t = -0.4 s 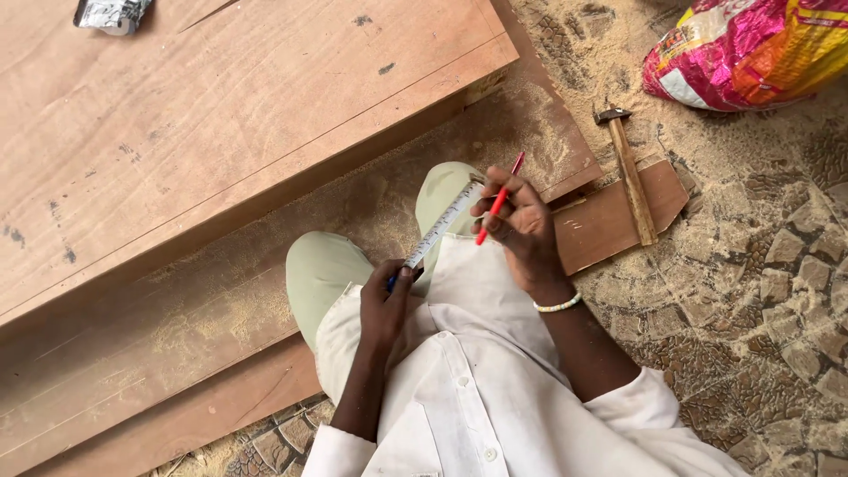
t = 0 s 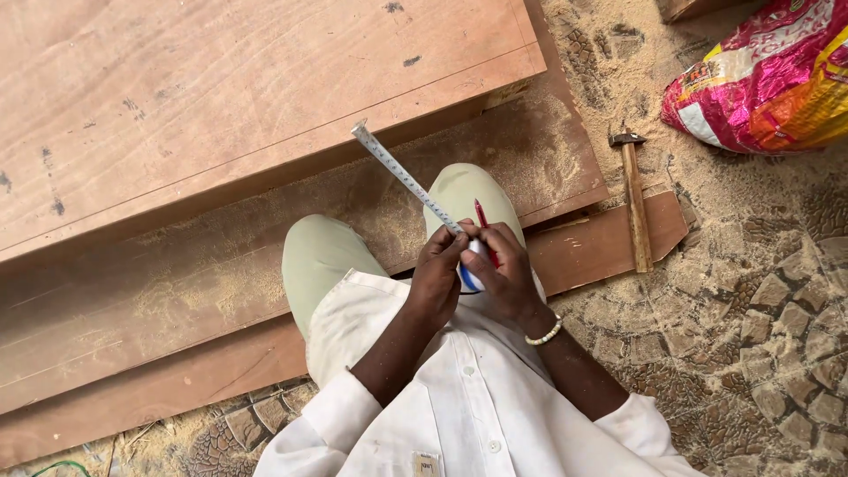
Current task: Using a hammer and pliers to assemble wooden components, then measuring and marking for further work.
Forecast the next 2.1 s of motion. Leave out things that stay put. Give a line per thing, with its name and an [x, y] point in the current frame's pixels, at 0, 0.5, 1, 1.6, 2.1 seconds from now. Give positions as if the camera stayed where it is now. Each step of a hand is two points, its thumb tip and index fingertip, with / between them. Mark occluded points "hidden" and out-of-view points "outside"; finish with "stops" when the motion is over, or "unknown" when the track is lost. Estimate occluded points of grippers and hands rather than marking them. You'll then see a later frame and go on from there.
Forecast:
white and blue tape measure: [473, 269] [499, 300] [346, 255] outside hidden
red pen: [485, 231] [509, 264] [464, 163] [468, 55] [449, 94]
left hand: [460, 235]/[469, 231] [395, 244]/[405, 238] [319, 231]/[335, 232] [344, 1]/outside outside
right hand: [465, 253]/[464, 229] [482, 294]/[494, 275] [437, 190]/[470, 141] [447, 38]/[482, 49] [419, 89]/[464, 87]

